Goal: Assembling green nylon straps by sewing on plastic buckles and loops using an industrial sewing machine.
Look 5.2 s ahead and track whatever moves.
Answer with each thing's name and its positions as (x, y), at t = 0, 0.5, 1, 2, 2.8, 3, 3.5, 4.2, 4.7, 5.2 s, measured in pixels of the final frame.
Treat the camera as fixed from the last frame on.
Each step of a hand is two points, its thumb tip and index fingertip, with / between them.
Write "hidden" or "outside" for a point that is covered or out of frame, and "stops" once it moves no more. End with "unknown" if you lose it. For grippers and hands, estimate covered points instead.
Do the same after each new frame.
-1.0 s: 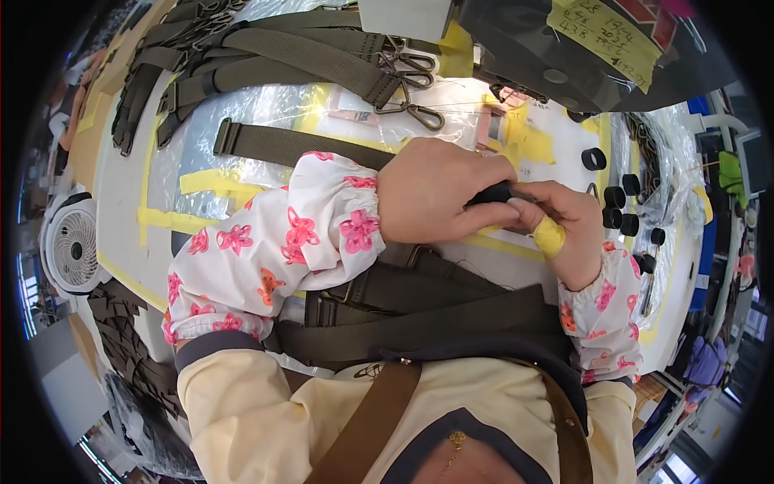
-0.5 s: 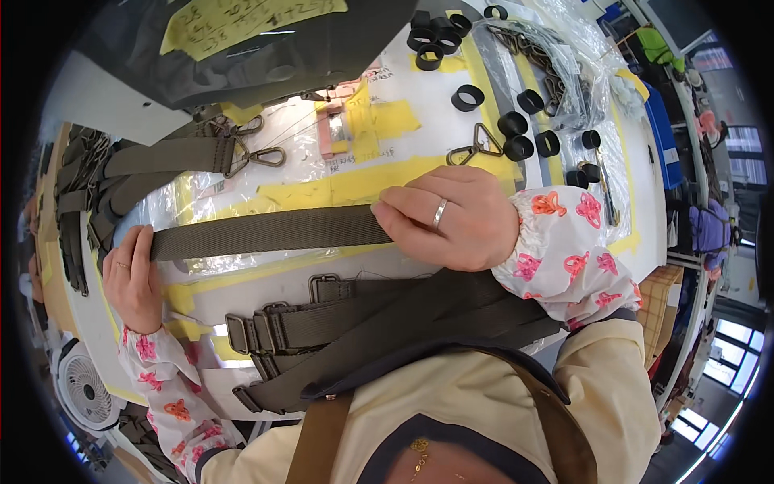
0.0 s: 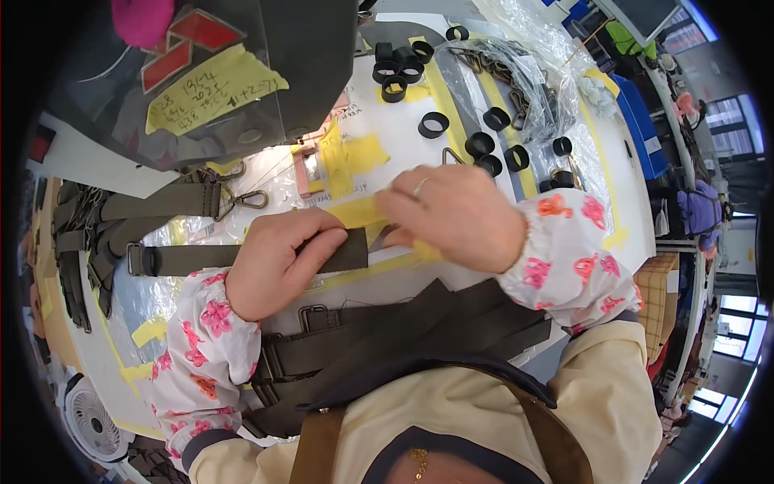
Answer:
green nylon strap with slider buckle: (230, 257) (226, 247) (221, 246) (308, 244) (236, 259) (325, 257) (221, 256) (252, 159) (266, 159) (250, 167)
black keeper loop: (149, 260) (144, 257) (142, 268) (171, 257) (181, 262) (180, 268) (176, 266) (181, 239) (182, 237) (164, 242)
metal snap hook with triangular ring: (451, 159) (430, 167) (347, 197) hidden hidden hidden (371, 220) (368, 172) (367, 141) (348, 148)
left hand: (331, 242)/(335, 226) (327, 245)/(323, 221) (322, 222)/(321, 223) (309, 190)/(308, 175) (325, 220)/(332, 185) (324, 206)/(319, 198) (350, 241)/(347, 200) (301, 185)/(307, 164) (310, 194)/(319, 160) (309, 192)/(319, 170)
right hand: (411, 227)/(401, 208) (436, 184)/(430, 162) (341, 208)/(351, 185) (334, 188)/(346, 217) (337, 185)/(347, 217) (334, 185)/(342, 215) (340, 154)/(340, 171) (328, 162)/(335, 146) (345, 154)/(343, 129) (346, 163)/(322, 134)

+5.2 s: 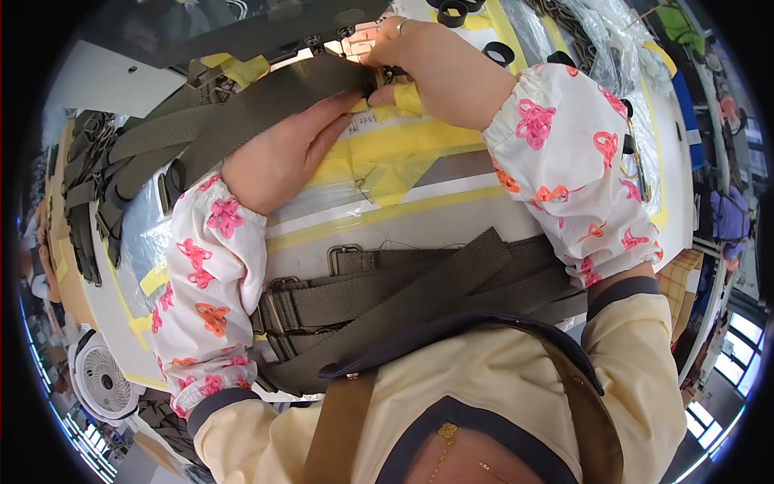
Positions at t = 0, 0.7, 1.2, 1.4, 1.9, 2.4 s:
green nylon strap with slider buckle: (276, 94) (209, 139) (209, 132) (211, 130) (206, 128) (205, 121)
black keeper loop: (174, 180) (161, 186) (161, 173) (160, 172) (160, 171) (159, 164)
metal snap hook with triangular ring: (391, 75) (382, 70) (374, 66) (375, 63) (374, 61) (367, 50)
left hand: (344, 120)/(357, 97) (325, 121)/(337, 91) (330, 118)/(348, 98) (330, 110)/(346, 87) (311, 111)/(336, 88) (307, 101)/(336, 78)
right hand: (387, 93)/(361, 60) (396, 109)/(369, 88) (400, 108)/(377, 90) (400, 102)/(380, 85) (408, 100)/(377, 81) (410, 89)/(379, 71)

